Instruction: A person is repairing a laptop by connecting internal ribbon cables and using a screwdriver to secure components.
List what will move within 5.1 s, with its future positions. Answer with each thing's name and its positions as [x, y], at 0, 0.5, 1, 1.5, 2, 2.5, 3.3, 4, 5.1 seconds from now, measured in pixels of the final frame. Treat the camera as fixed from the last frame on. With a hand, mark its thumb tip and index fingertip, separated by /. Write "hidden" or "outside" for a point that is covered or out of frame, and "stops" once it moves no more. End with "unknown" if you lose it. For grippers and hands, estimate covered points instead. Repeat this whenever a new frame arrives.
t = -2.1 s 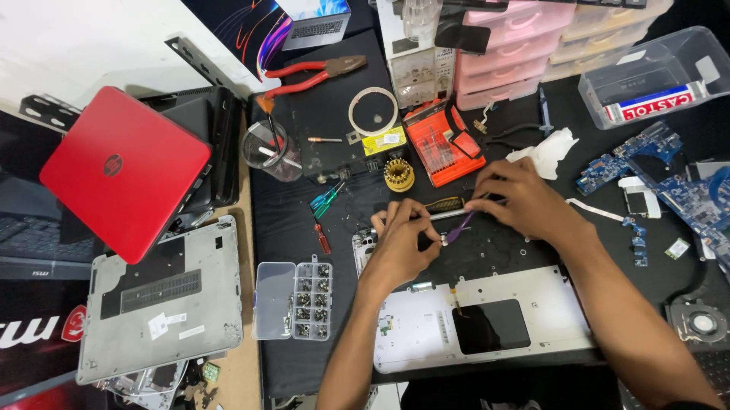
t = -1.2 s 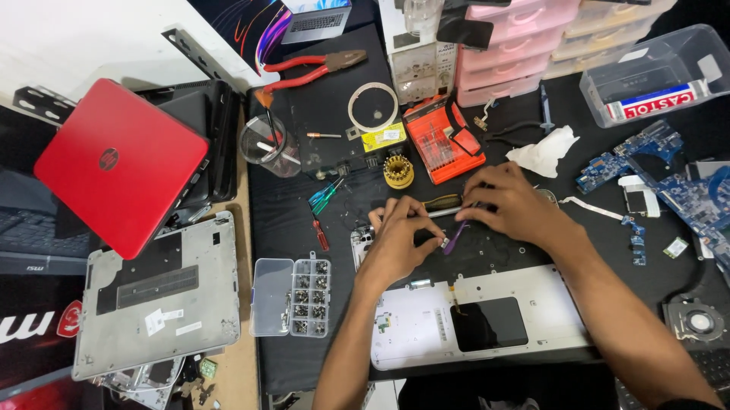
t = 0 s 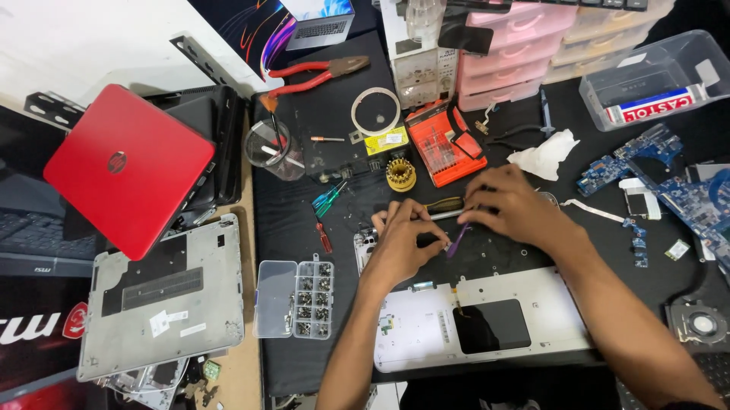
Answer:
purple toothbrush: [462, 235] [459, 238] [468, 227] [466, 229] [467, 225] [473, 212] [480, 200] [475, 200] [402, 222]
small metal bracket: [447, 245] [448, 245] [448, 245] [447, 245] [446, 242] [452, 245] [414, 223] [386, 207] [386, 207]
left hand: [442, 247]/[441, 245] [441, 247]/[439, 243] [441, 247]/[441, 245] [442, 247]/[440, 245] [438, 247]/[437, 235] [449, 248]/[446, 248] [417, 233]/[417, 228] [381, 220]/[371, 218] [366, 231]/[368, 227]
right hand: [459, 218]/[469, 212] [456, 224]/[465, 216] [468, 211]/[478, 203] [466, 212]/[475, 205] [469, 209]/[477, 202] [479, 197]/[486, 190] [484, 186]/[491, 179] [481, 187]/[487, 183] [408, 214]/[412, 209]

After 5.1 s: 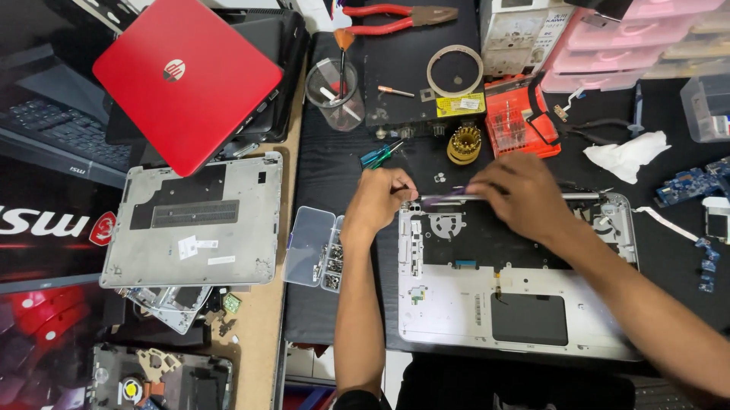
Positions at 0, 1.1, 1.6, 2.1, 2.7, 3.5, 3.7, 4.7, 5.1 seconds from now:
purple toothbrush: [459, 195] [462, 209] [474, 207] [458, 209] [453, 214] [458, 203] [443, 208] [439, 206] [428, 218]
right hand: [467, 187]/[473, 182] [470, 208]/[481, 207] [488, 205]/[493, 204] [470, 207]/[479, 207] [459, 211]/[467, 210] [474, 193]/[477, 190] [453, 203]/[456, 202] [449, 198]/[461, 199] [435, 206]/[447, 208]

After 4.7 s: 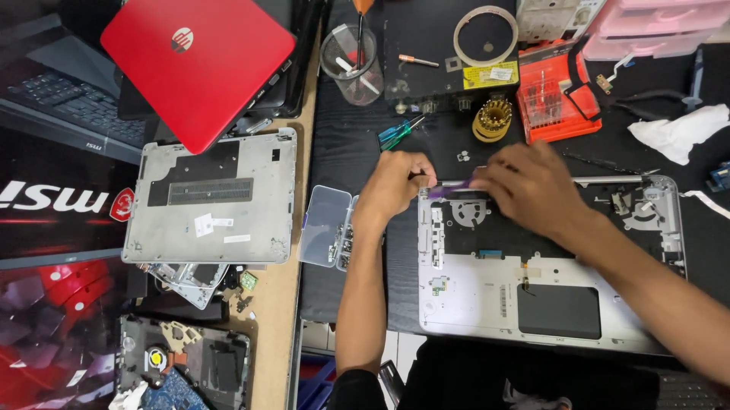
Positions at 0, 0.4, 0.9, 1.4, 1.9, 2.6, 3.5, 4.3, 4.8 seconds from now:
purple toothbrush: [462, 188] [449, 200] [469, 187] [469, 199] [479, 186] [485, 193] [503, 189] [559, 154] [504, 158]
right hand: [472, 179]/[486, 180] [457, 187]/[470, 189] [484, 179]/[495, 181] [486, 192]/[494, 195] [498, 179]/[511, 177] [504, 193]/[515, 195] [529, 189]/[538, 191] [594, 158]/[591, 150] [529, 155]/[522, 150]

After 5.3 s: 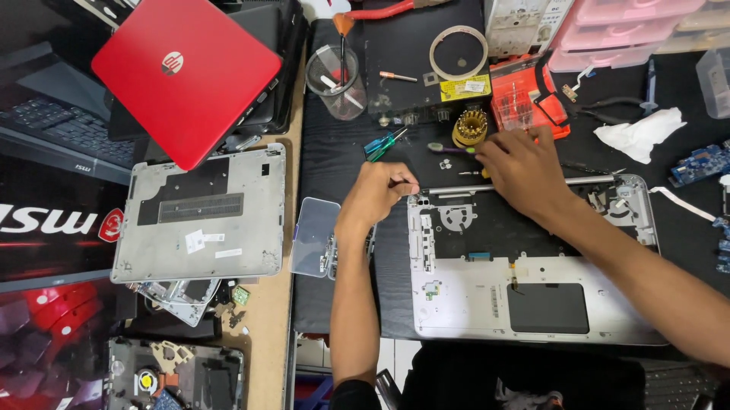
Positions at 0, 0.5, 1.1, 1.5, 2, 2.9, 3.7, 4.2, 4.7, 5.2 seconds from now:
purple toothbrush: [468, 150] [460, 166] [470, 154] stops
yellow and black screwdriver: [484, 173] [484, 173] [484, 173] [484, 173] [484, 173] [496, 166] [469, 146] [453, 170] [455, 177] [431, 177]
small metal bracket: [445, 164] [445, 164] [443, 169] [476, 171] [572, 150] stops
small screwdriver bit: [464, 173] [464, 173] [464, 173] [464, 173] [464, 173] [464, 173] [438, 182] [430, 194] hidden hidden
left hand: [415, 192]/[419, 184] [417, 192]/[419, 186] [416, 193]/[420, 185] [425, 183]/[426, 181] [441, 181]/[437, 181] [434, 197]/[429, 182] [418, 192]/[420, 192] [414, 190]/[420, 190] [416, 192]/[420, 191] [410, 191]/[417, 186]
right hand: [482, 155]/[483, 152] [463, 159]/[472, 168] [445, 169]/[450, 161] [482, 180]/[487, 172] [601, 153]/[606, 145] [506, 177]/[514, 158] [477, 147]/[467, 141] [447, 175]/[449, 158] [443, 191]/[463, 154] [425, 190]/[438, 160]

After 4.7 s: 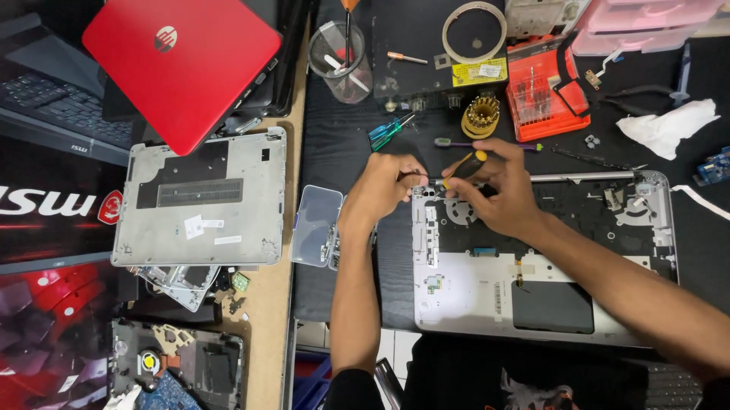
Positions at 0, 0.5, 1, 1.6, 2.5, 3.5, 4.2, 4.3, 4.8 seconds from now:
yellow and black screwdriver: [464, 169] [437, 167] [433, 179] [434, 184] [428, 184] [415, 185] [410, 187] [409, 188] [456, 172]
left hand: [422, 182]/[426, 181] [416, 181]/[423, 175] [412, 179]/[421, 174] [412, 181]/[420, 175] [411, 178]/[418, 176] [410, 176]/[415, 180] [406, 180]/[412, 178] [405, 177]/[412, 182] [400, 184]/[412, 184]
right hand: [451, 183]/[474, 144] [432, 180]/[447, 149] [426, 190]/[436, 169] [421, 190]/[433, 170] [424, 194]/[428, 172] [414, 198]/[411, 183] [416, 193]/[402, 170] [412, 195]/[400, 172] [425, 192]/[415, 189]

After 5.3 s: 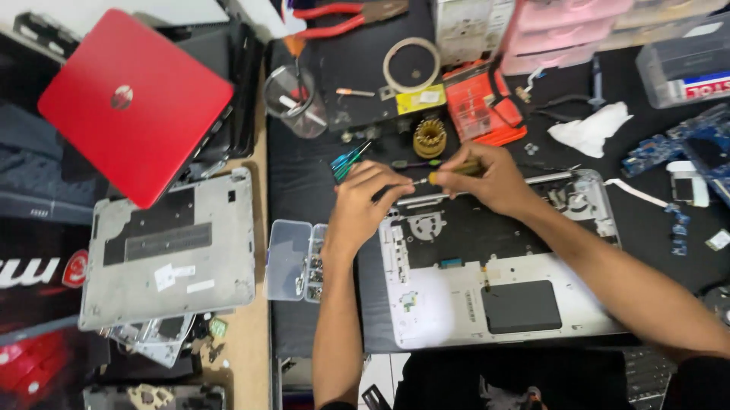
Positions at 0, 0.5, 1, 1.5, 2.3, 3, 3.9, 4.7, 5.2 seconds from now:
yellow and black screwdriver: [454, 172] [459, 167] [469, 148] [470, 147] [469, 146] [464, 156] [471, 150] [469, 152] [464, 151]
small screwdriver bit: [415, 182] [417, 162] [437, 131] [434, 127] hidden hidden hidden hidden hidden
left hand: [412, 186]/[413, 184] [409, 166]/[413, 162] [434, 139]/[434, 135] [428, 139]/[433, 135] [421, 150]/[435, 140] [408, 153]/[416, 121] [423, 156]/[422, 150] stops
right hand: [441, 182]/[445, 171] [450, 171]/[444, 155] [461, 150]/[459, 141] [462, 149]/[461, 140] [461, 148]/[459, 137] [447, 158]/[444, 152] [453, 149]/[447, 146] [455, 151]/[447, 145] [456, 152]/[453, 144]

